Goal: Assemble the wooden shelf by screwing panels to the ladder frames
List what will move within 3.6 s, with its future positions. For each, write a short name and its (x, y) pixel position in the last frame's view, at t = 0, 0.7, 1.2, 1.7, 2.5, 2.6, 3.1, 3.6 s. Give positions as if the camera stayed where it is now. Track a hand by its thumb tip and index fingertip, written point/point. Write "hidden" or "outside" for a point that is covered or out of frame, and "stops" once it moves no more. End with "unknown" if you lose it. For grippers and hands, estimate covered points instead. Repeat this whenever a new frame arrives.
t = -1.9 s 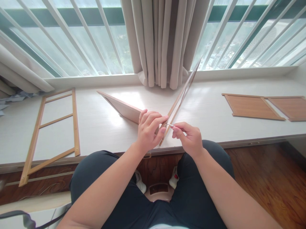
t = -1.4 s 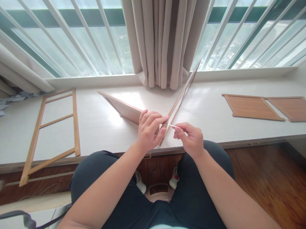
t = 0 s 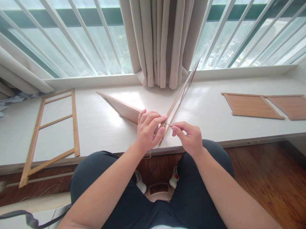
right hand: (173, 128)/(171, 129) (174, 128)/(172, 128) (174, 128)/(171, 127) (173, 129)/(171, 128) (173, 127)/(176, 129) (172, 128)/(174, 129) (171, 129)/(172, 132) (176, 136)/(179, 145)

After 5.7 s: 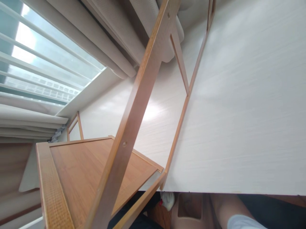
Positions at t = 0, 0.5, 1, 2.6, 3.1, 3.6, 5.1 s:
small metal hex key: hidden hidden (171, 211) outside hidden hidden outside

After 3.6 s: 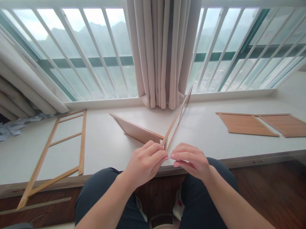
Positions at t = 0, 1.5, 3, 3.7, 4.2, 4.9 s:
small metal hex key: (169, 157) (172, 142) stops
left hand: (164, 158)/(166, 158) (159, 145)/(165, 139) (158, 144)/(162, 136) stops
right hand: (175, 164)/(171, 158) (179, 147)/(174, 145) (176, 146)/(175, 145) (176, 147)/(175, 149) (177, 146)/(175, 151) (177, 148)/(173, 146)

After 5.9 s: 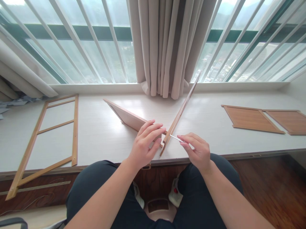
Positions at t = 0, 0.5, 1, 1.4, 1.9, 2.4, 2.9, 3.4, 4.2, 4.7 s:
right hand: (182, 143)/(177, 138) (181, 143)/(177, 142) (183, 143)/(177, 139) (184, 142)/(178, 137) (181, 143)/(177, 140) (182, 143)/(178, 138) (185, 143)/(177, 138) (182, 143)/(178, 140) (181, 143)/(177, 145) (180, 144)/(176, 143)

